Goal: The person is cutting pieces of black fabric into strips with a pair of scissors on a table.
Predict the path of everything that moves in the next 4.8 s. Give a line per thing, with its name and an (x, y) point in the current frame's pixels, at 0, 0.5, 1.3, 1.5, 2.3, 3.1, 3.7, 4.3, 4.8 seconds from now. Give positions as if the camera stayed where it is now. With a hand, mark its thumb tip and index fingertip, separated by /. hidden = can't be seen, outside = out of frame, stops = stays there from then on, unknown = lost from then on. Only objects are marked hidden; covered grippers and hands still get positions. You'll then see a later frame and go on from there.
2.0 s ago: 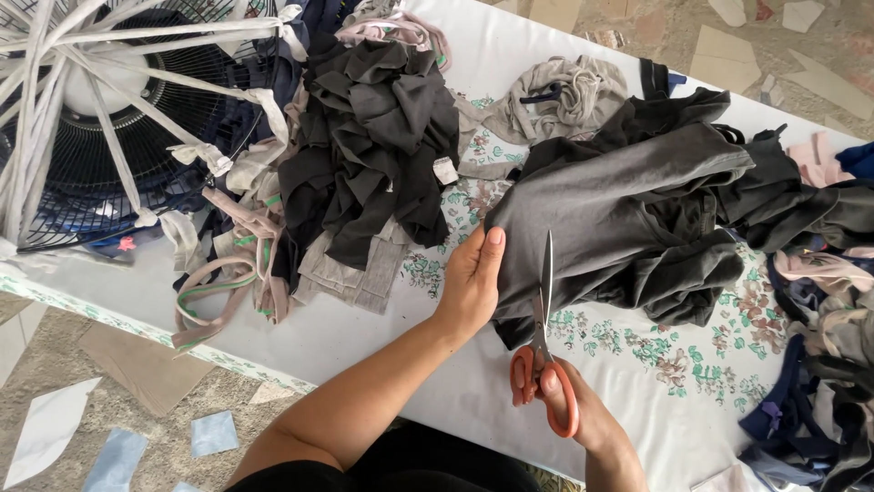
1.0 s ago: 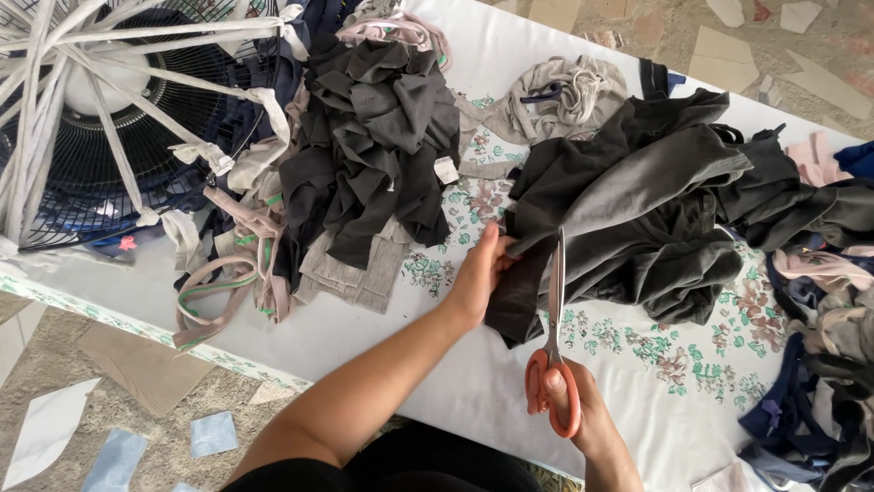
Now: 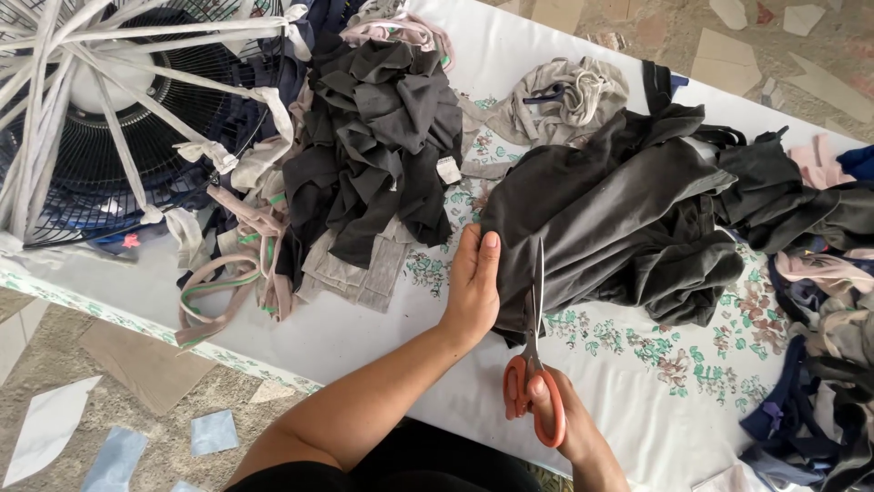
orange-handled scissors: (533, 350) (538, 364) (858, 182) (795, 221) (564, 365) (554, 338) (558, 328) (556, 325) (566, 328)
large piece of black fabric: (612, 221) (608, 221) (621, 228) (677, 189) (613, 223) (610, 219) (618, 220) stops
left hand: (491, 237)/(497, 253) (500, 203)/(510, 226) (546, 191)/(554, 216) (566, 167)/(553, 197) (491, 222)/(513, 221) (536, 278)/(523, 215) (543, 292)/(535, 237) (542, 275)/(540, 222) (541, 266)/(544, 219)
right hand: (536, 378)/(523, 405) (552, 411)/(538, 416) (792, 175)/(804, 180) unknown

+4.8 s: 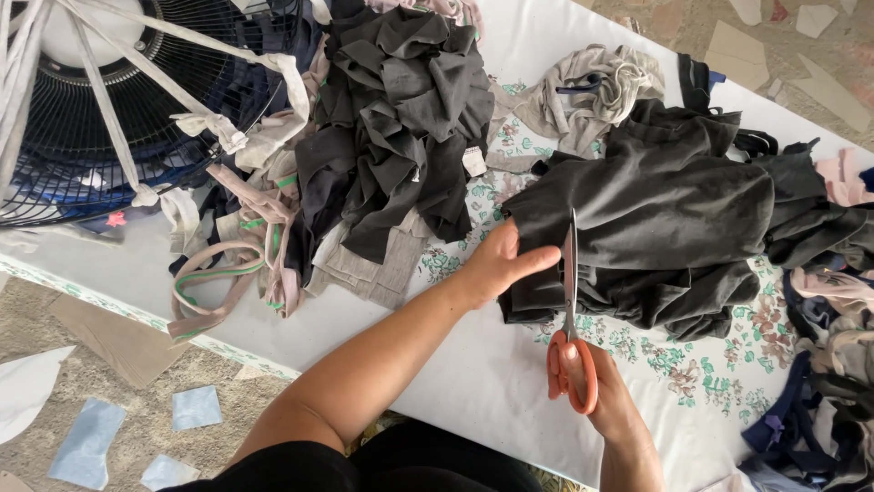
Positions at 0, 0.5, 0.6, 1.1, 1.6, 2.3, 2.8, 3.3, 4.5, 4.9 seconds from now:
left hand: (556, 262)/(561, 211) (556, 280)/(559, 221) (556, 280)/(558, 220) (552, 243)/(558, 232) (550, 258)/(554, 234) (542, 247)/(546, 222) (543, 254)/(545, 213) (551, 273)/(554, 226) (545, 245)/(545, 221) (540, 242)/(545, 238)
right hand: (569, 340)/(555, 375) (576, 338)/(563, 378) (575, 338)/(565, 378) (575, 362)/(564, 397) (576, 354)/(566, 390) (570, 364)/(558, 396) (579, 361)/(570, 395) (587, 354)/(578, 390) (573, 351)/(566, 384) (579, 351)/(568, 382)

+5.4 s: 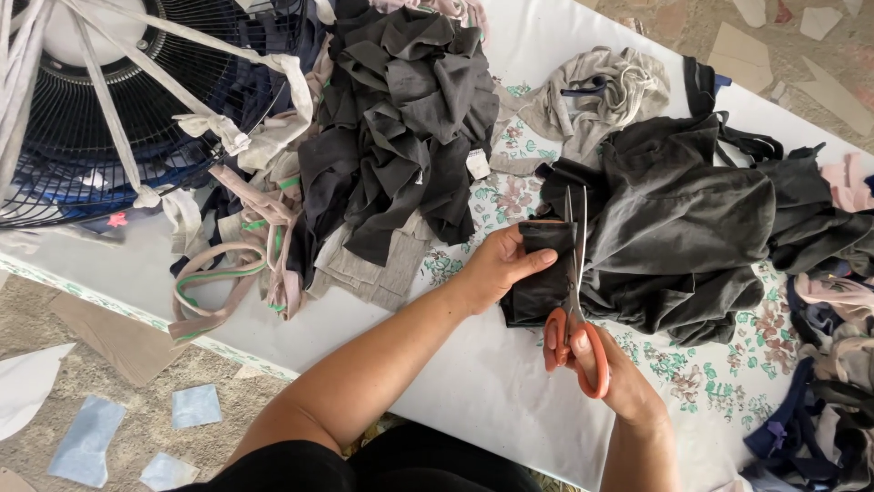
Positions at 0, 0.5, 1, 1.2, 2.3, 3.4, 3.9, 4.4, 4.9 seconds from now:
orange-handled scissors: (574, 303) (566, 299) (658, 243) (729, 265) (755, 293) outside (839, 400) (740, 360) (603, 359)
large piece of black fabric: (651, 228) (648, 229) (651, 231) (675, 241) (697, 246) (744, 228) (652, 262) (652, 261) (663, 268)
left hand: (552, 255)/(561, 240) (547, 276)/(567, 263) (481, 193)/(488, 199) (568, 304)/(554, 264) (610, 233)/(590, 238) (605, 214)/(629, 198) (579, 299)/(570, 285) (572, 312)/(573, 316) (579, 220)/(597, 230)
right hand: (577, 333)/(564, 362) (576, 327)/(557, 355) (619, 258)/(611, 265) (688, 255)/(671, 262) (716, 279)/(694, 281) outside (845, 383)/(795, 365) (689, 376)/(653, 360) (617, 400)/(546, 395)

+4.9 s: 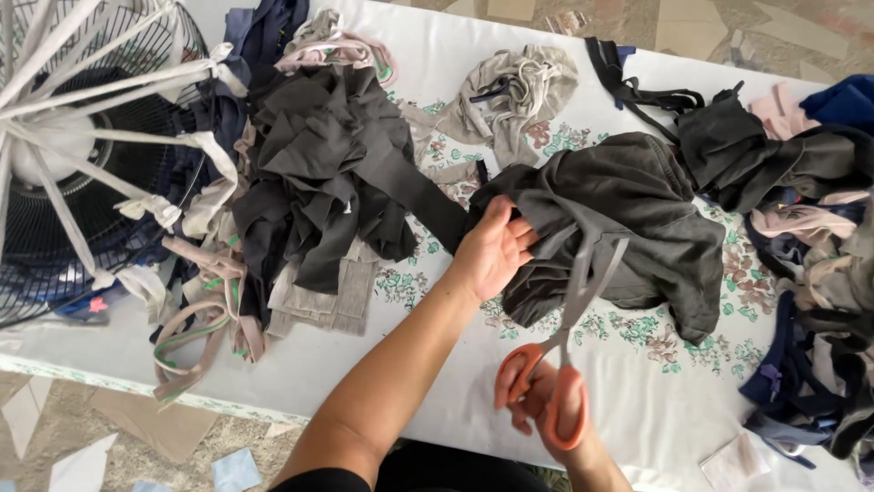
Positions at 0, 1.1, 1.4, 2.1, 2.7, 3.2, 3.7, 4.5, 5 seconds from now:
orange-handled scissors: (563, 336) (550, 343) (552, 342) (554, 340) (554, 347) (540, 350) (531, 348) (619, 337) (699, 299)
left hand: (510, 204)/(536, 209) (537, 230)/(559, 226) (548, 239)/(571, 240) (571, 274)/(579, 275) (570, 265)/(581, 258) (540, 228)/(546, 225) (550, 241)/(550, 232) (533, 223)/(549, 217) (524, 220)/(544, 210)
right hand: (578, 375)/(519, 385) (553, 376)/(490, 385) (552, 375)/(492, 381) (556, 369)/(506, 386) (551, 373)/(514, 399) (553, 380)/(514, 410) (549, 380)/(495, 408) (584, 366)/(561, 366) (677, 297)/(677, 298)

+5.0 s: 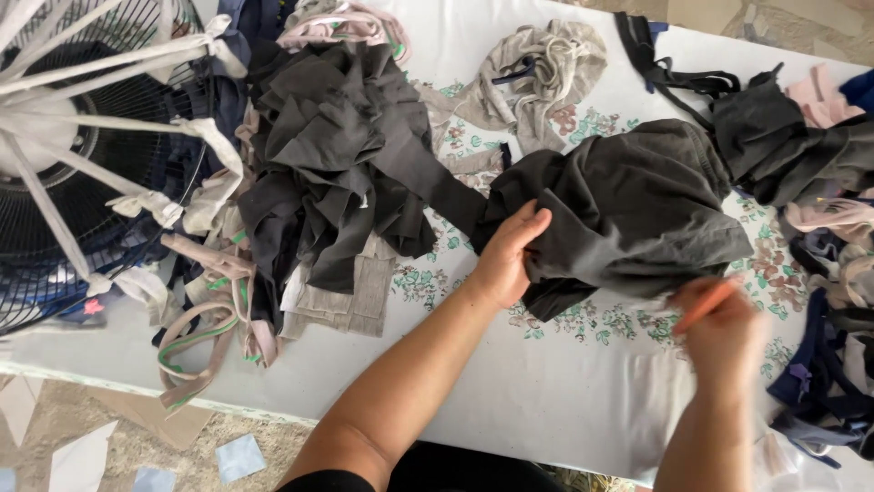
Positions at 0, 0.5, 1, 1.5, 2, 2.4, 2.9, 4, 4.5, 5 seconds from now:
orange-handled scissors: (717, 295) (709, 237) (558, 333) (577, 316) (584, 317) (565, 336) (720, 241) (737, 217) (737, 238) (731, 243)
large piece of black fabric: (621, 212) (621, 206) (639, 200) (644, 198) (642, 195) (648, 201) (598, 259) (604, 209) (604, 232) (604, 231)
left hand: (541, 210)/(562, 200) (544, 212)/(565, 204) (562, 226)/(576, 215) (581, 243)/(602, 232) (585, 251)/(605, 239) (544, 203)/(559, 195) (568, 310)/(607, 311) (522, 221)/(536, 215) (517, 250)/(519, 266) (532, 254)/(516, 275)
right hand: (694, 292)/(693, 294) (674, 263)/(633, 267) (576, 384)/(508, 386) (590, 360)/(525, 364) (598, 351)/(537, 364) (579, 373)/(542, 385) (661, 271)/(701, 272) (677, 220)/(694, 245) (677, 237)/(692, 261) (678, 242)/(694, 258)

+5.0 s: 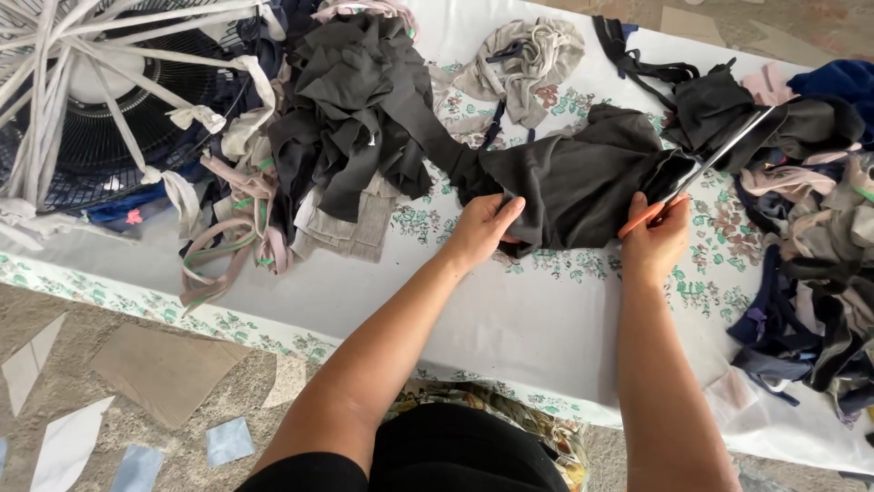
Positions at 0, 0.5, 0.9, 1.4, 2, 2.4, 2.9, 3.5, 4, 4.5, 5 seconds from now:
orange-handled scissors: (680, 189) (680, 185) (679, 197) (680, 208) (562, 297) (560, 296) (556, 292) (557, 282) (558, 279) (556, 280) (555, 272)
large piece of black fabric: (579, 183) (580, 179) (578, 187) (583, 167) (591, 170) stops
left hand: (522, 200)/(510, 225) (516, 189)/(507, 219) (517, 183)/(519, 216) (505, 180)/(521, 185) (492, 175)/(514, 171) (519, 225)/(515, 194) (520, 225)/(516, 187) (527, 240)/(531, 194) (529, 234)/(532, 202) (527, 219)/(532, 194) (533, 240)/(540, 201)
right hand: (639, 194)/(654, 207) (640, 193)/(655, 205) (639, 196)/(656, 213) (638, 222)/(637, 232) (562, 303)/(558, 355) (569, 302)/(548, 347) (558, 299)/(556, 349) (554, 293)/(557, 342) (555, 287)/(551, 334) (551, 287)/(556, 336) (552, 278)/(556, 328)

